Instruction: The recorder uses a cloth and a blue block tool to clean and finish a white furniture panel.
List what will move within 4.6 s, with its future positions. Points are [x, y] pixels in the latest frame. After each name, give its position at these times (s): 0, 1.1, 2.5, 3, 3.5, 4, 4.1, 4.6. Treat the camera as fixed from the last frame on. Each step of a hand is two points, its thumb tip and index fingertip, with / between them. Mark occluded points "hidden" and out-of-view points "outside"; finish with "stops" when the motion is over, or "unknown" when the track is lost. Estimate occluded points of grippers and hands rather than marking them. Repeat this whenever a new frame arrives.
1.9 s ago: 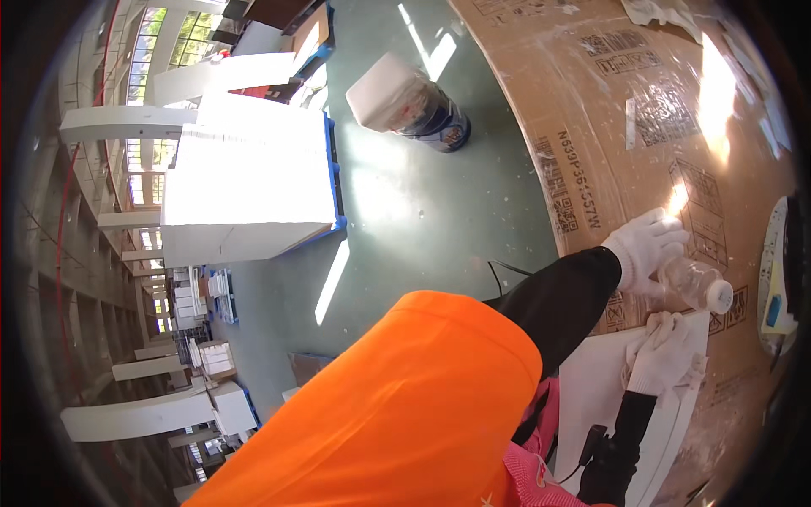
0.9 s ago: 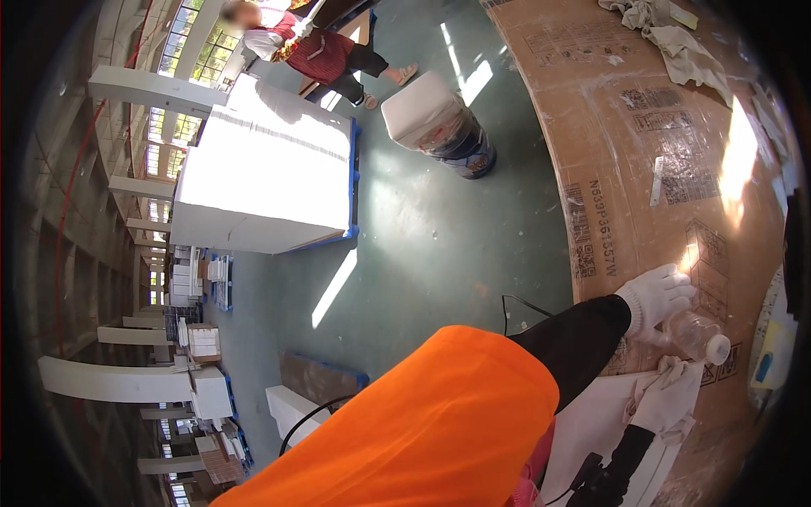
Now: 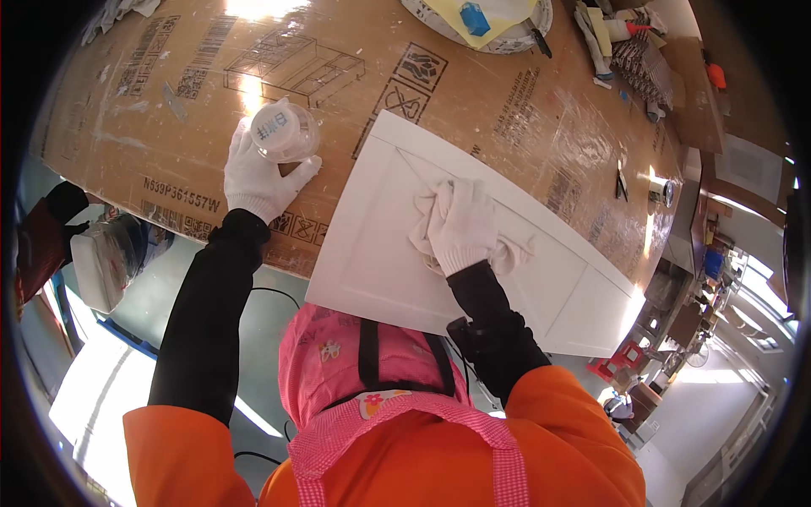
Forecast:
off-white wiping cloth: [437, 231] [514, 265] [517, 192] [585, 256] [512, 236] [518, 306] [483, 277] [578, 320]
left hand: [314, 163]/[285, 122] [300, 164]/[280, 105] [302, 160]/[284, 102] [288, 151]/[267, 106] [285, 145]/[264, 102] [295, 136]/[277, 89] [295, 134]/[279, 87] [355, 265]/[345, 243]
right hand: [439, 195]/[447, 190] [468, 237]/[476, 231] [433, 142]/[439, 142] [600, 243]/[604, 249] [460, 226]/[471, 221] [503, 261]/[509, 261] [442, 235]/[454, 230] [591, 315]/[597, 312]

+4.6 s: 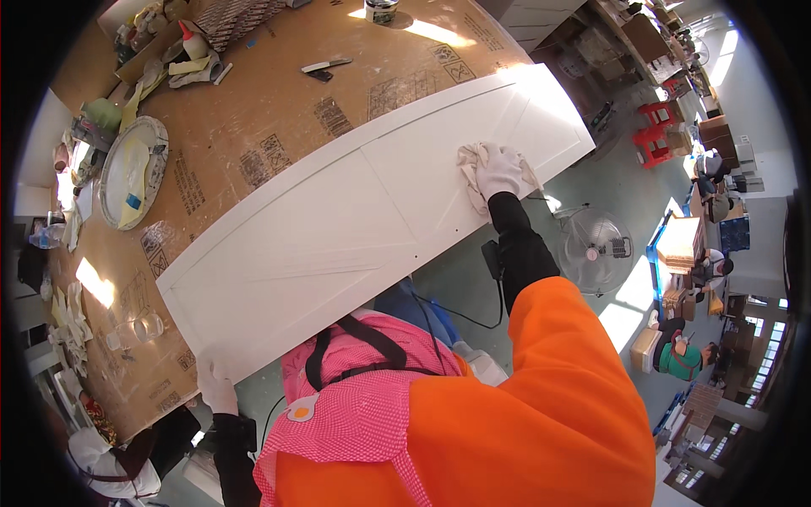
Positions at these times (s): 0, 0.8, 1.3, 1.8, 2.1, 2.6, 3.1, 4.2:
off-white wiping cloth: [474, 171] [432, 135] [459, 105] [396, 129] [414, 184] [403, 180] [398, 157] [335, 155]
left hand: [218, 356]/[213, 348] [346, 311]/[353, 338] [335, 308]/[344, 327] [341, 308]/[348, 329] [344, 305]/[352, 324] [345, 305]/[354, 325] [348, 303]/[355, 324] [354, 301]/[366, 327]
right hand: [476, 151]/[480, 142] [390, 156]/[394, 146] [458, 99]/[464, 93] [357, 160]/[353, 149] [409, 242]/[401, 230] [411, 233]/[397, 217] [397, 209]/[390, 195] [344, 190]/[339, 179]

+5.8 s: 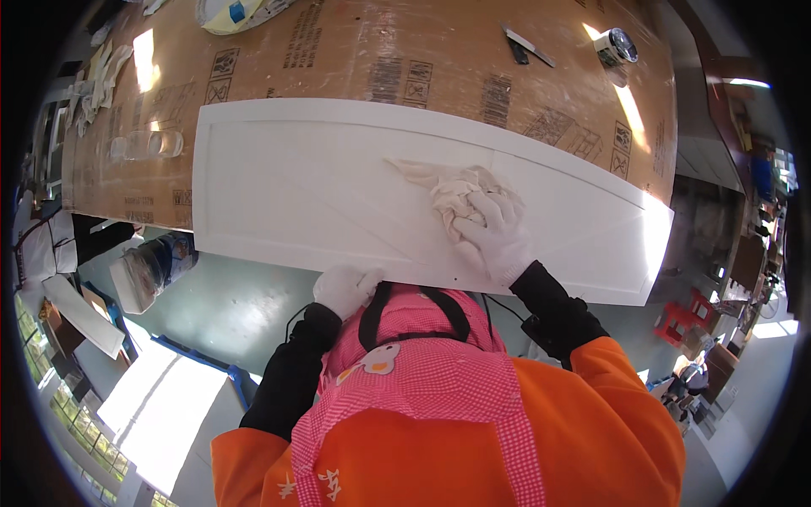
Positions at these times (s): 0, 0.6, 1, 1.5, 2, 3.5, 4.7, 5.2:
off-white wiping cloth: [456, 193] [328, 132] [498, 194] [455, 223] [593, 226] [590, 265] [452, 78] [452, 78]
left hand: [378, 271]/[368, 293] [384, 277]/[364, 295] [381, 275]/[363, 288] [370, 273]/[362, 294] [366, 266]/[354, 283] [357, 266]/[346, 286] [220, 99]/[222, 98] [242, 19]/[237, 21]
right hand: [473, 225]/[472, 208] [308, 150]/[305, 137] [496, 184]/[501, 169] [435, 210]/[440, 196] [603, 199]/[612, 194] [575, 278]/[587, 266] [364, 64]/[370, 43] [379, 174]/[379, 164]

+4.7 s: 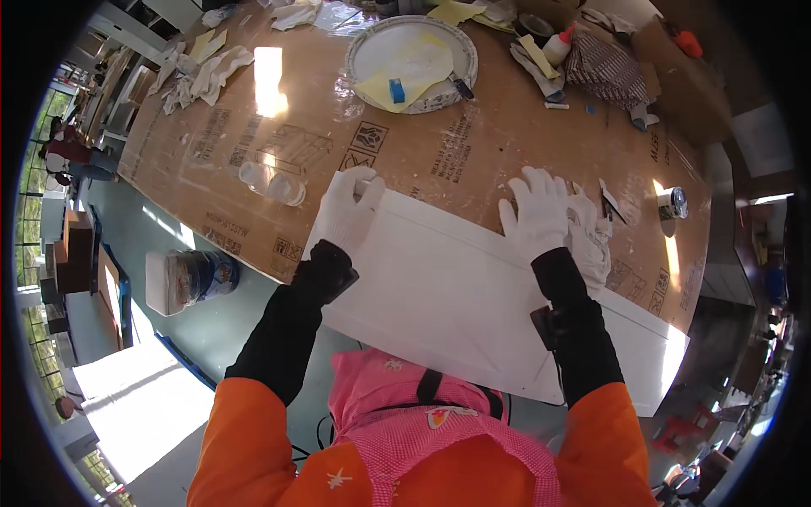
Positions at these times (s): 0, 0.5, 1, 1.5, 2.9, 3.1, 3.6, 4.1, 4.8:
blue block tool: [397, 90] [401, 92] [433, 167] [476, 255] [569, 379] [557, 392] [554, 393] stops
left hand: [376, 183]/[370, 179] [403, 105]/[391, 100] [418, 179]/[431, 149] [452, 255]/[479, 236] [426, 272]/[431, 265] [418, 270]/[422, 263] [411, 268]/[415, 259] [413, 270]/[419, 261] [414, 270]/[421, 262]
right hand: [507, 204]/[516, 186] [492, 297]/[494, 288] [460, 150]/[429, 164] [493, 245]/[467, 245] [562, 386]/[572, 372] [548, 399]/[560, 380] [545, 395]/[558, 384] stops

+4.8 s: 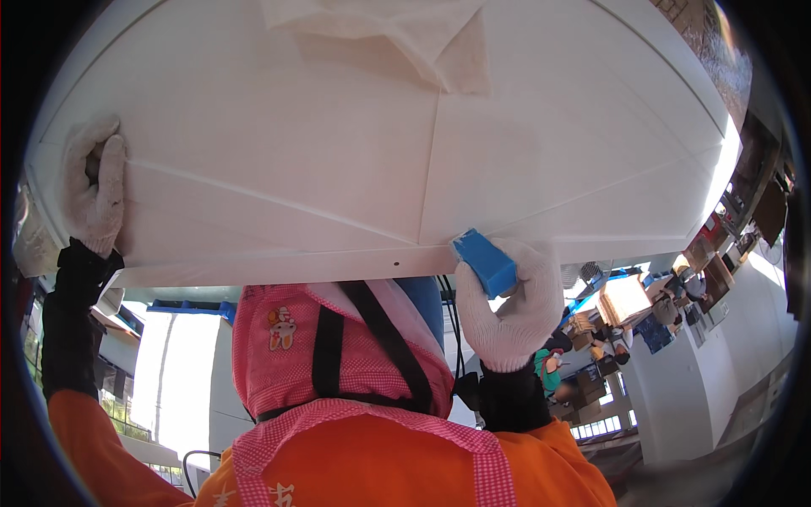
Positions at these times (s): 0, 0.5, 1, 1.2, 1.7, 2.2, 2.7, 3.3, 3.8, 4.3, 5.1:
off-white wiping cloth: [390, 33] [390, 33] [390, 33] [390, 33] [390, 33] [390, 33] [390, 33] [390, 33] outside outside [159, 31]
blue block tool: [485, 262] [486, 257] [494, 242] [489, 252] [499, 226] [513, 194] [546, 92] [562, 15] [567, 24] outside [477, 80]
left hand: [112, 146]/[113, 125] [112, 144]/[112, 125] [115, 142]/[115, 123] [115, 144]/[115, 124] [115, 145]/[114, 125] [114, 145]/[115, 126] [117, 152]/[118, 135] [118, 149]/[121, 127] [296, 108]/[359, 30] [97, 164]/[90, 92] [112, 176]/[105, 99]
right hand: [463, 263]/[491, 243] [465, 259]/[490, 242] [473, 244]/[499, 230] [468, 252]/[494, 232] [474, 228]/[507, 202] [487, 197]/[523, 173] [515, 97]/[555, 72] [533, 22]/[568, 4] [535, 27]/[564, 4] outside [470, 99]/[474, 40]

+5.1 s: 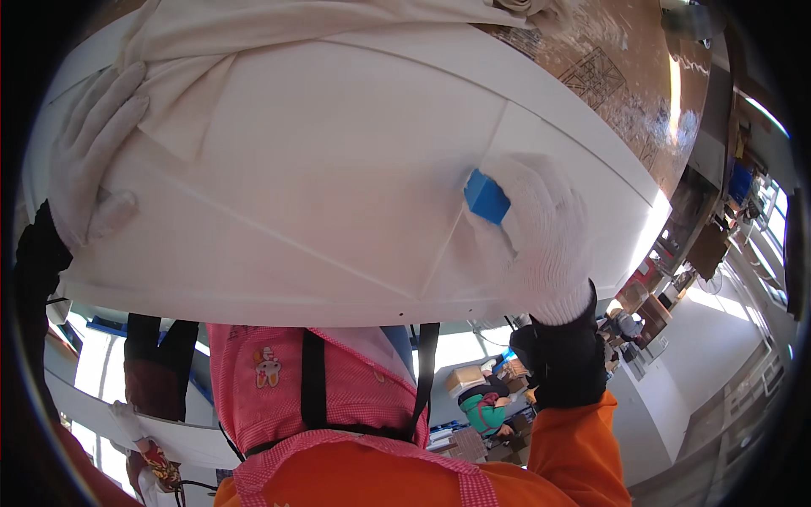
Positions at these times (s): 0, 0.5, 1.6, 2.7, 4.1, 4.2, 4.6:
blue block tool: [487, 196] [489, 211] [470, 248] [445, 279] [480, 294] [470, 303] [473, 306]
left hand: [126, 187]/[135, 95] [134, 182]/[143, 88] [126, 181]/[134, 83] [116, 175]/[132, 83] [123, 180]/[132, 81] stops
right hand: [478, 208]/[492, 169] [476, 232]/[484, 190] [463, 277]/[466, 231] [448, 297]/[450, 254] [469, 297]/[489, 280] [460, 307]/[478, 288] [466, 310]/[484, 292]

